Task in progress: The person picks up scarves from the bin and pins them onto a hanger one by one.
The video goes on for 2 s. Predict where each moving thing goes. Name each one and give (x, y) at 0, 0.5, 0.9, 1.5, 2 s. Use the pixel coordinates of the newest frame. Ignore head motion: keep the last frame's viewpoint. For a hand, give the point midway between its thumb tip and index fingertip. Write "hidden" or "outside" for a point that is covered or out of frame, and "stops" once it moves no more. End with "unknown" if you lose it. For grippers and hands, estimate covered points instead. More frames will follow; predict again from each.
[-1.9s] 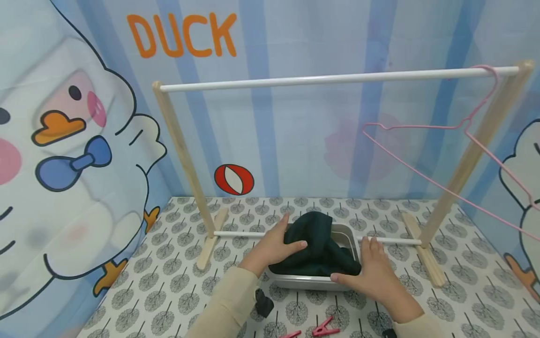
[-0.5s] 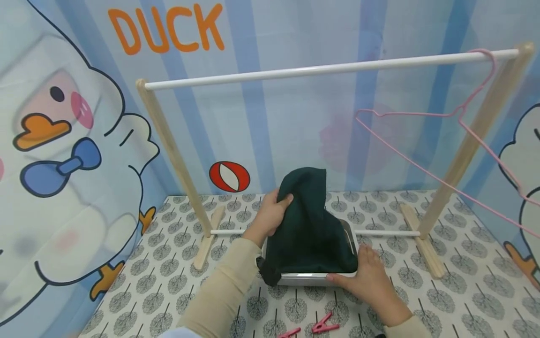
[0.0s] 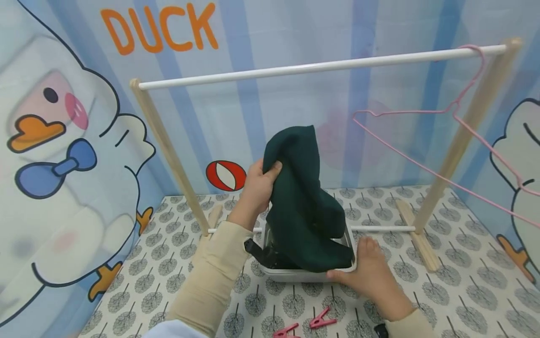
dark green scarf: (302, 204) (299, 210) (297, 211) (298, 209) (302, 188)
pink wire hanger: (455, 142) (455, 142) (450, 138) (396, 161) (343, 203)
left hand: (281, 164) (279, 169) (276, 173) (279, 170) (283, 147)
right hand: (340, 245) (505, 159) (488, 183) (445, 207) (382, 242)

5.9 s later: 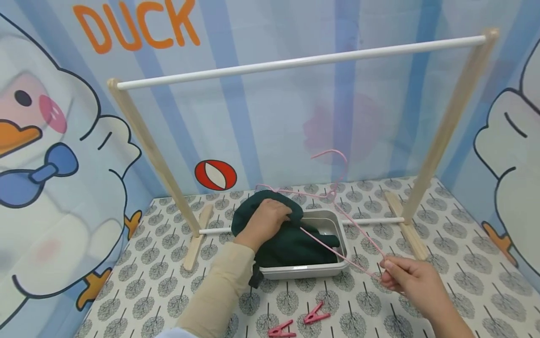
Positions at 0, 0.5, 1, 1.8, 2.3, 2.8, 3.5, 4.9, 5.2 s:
dark green scarf: (285, 236) (290, 229) (281, 223) (286, 231) (284, 229) (289, 231) (297, 233) (302, 235) (304, 233)
pink wire hanger: (328, 214) (325, 209) (326, 210) (322, 213) (320, 211) (321, 210) (312, 215) (310, 214) (307, 211)
left hand: (290, 209) (289, 186) (309, 215) (298, 195) (318, 210) unknown
right hand: (371, 256) (357, 258) (362, 255) (354, 259) (351, 257) (355, 256) (351, 259) (345, 261) (344, 259)

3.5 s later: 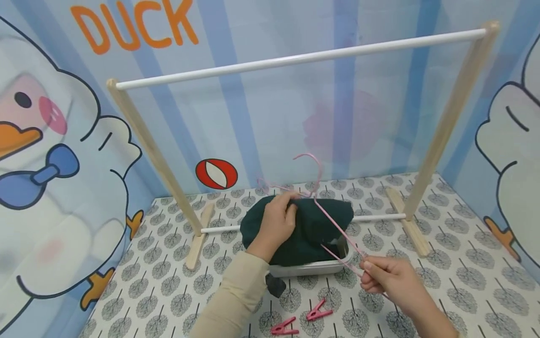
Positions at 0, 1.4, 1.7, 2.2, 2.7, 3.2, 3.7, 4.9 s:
dark green scarf: (299, 231) (304, 233) (306, 231) (300, 218) (303, 224) (310, 226) (310, 231) (310, 234)
pink wire hanger: (313, 212) (312, 212) (308, 209) (313, 196) (312, 193) (314, 183) (314, 181) (324, 182)
left hand: (296, 198) (306, 204) (306, 199) (315, 224) (302, 205) (327, 232) unknown
right hand: (353, 256) (347, 258) (347, 256) (355, 242) (354, 238) (358, 228) (363, 228) (371, 228)

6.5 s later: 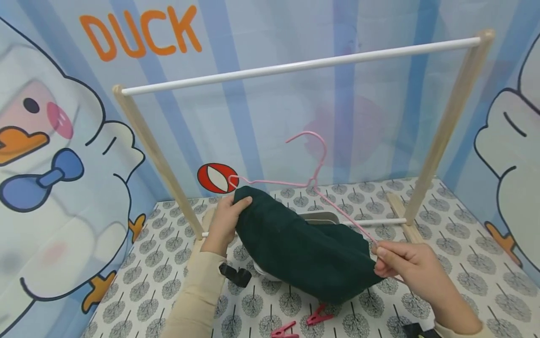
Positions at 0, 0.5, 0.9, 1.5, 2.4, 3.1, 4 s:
dark green scarf: (304, 250) (303, 255) (304, 254) (306, 254) (301, 253) (307, 241) (310, 209)
pink wire hanger: (310, 202) (311, 205) (314, 203) (309, 205) (305, 205) (314, 184) (323, 118)
left hand: (253, 196) (246, 201) (239, 199) (248, 200) (236, 190) (231, 182) (227, 172)
right hand: (365, 244) (366, 246) (368, 246) (361, 246) (365, 246) (381, 219) (400, 156)

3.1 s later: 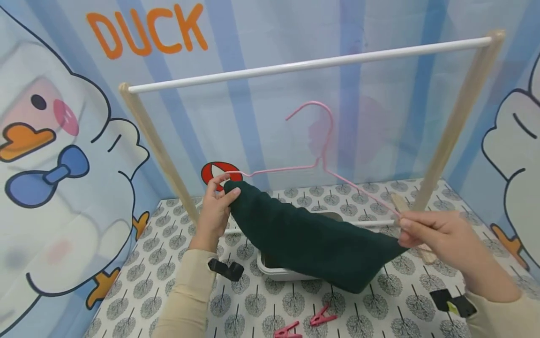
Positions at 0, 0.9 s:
dark green scarf: (312, 241) (315, 209)
pink wire hanger: (319, 184) (329, 118)
left hand: (236, 181) (232, 171)
right hand: (387, 220) (407, 156)

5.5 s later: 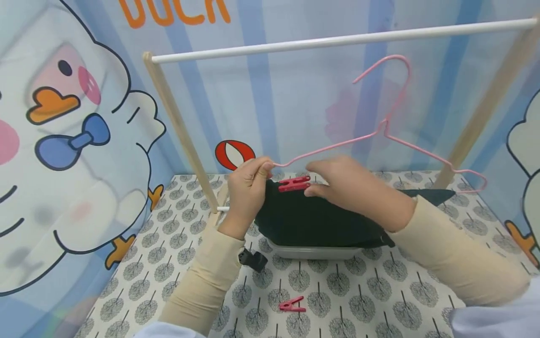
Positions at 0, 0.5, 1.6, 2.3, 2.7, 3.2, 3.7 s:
dark green scarf: (329, 220) (335, 208) (337, 209) (329, 211) (333, 211) stops
pink wire hanger: (381, 149) (359, 136) (363, 139) (358, 140) (365, 146) (385, 151) (388, 153)
pink clothespin: (294, 184) (281, 180) (283, 181) (279, 183) (281, 182) (291, 182) (293, 183)
pink clothespin: (292, 305) (292, 305) (290, 302) (415, 190) (446, 181) (429, 178) (425, 177)
left hand: (274, 165) (261, 164) (262, 165) (259, 166) (261, 167) (267, 169) (269, 171)
right hand: (302, 185) (301, 277) (297, 294) (412, 193) (458, 185) (438, 187) (434, 185)

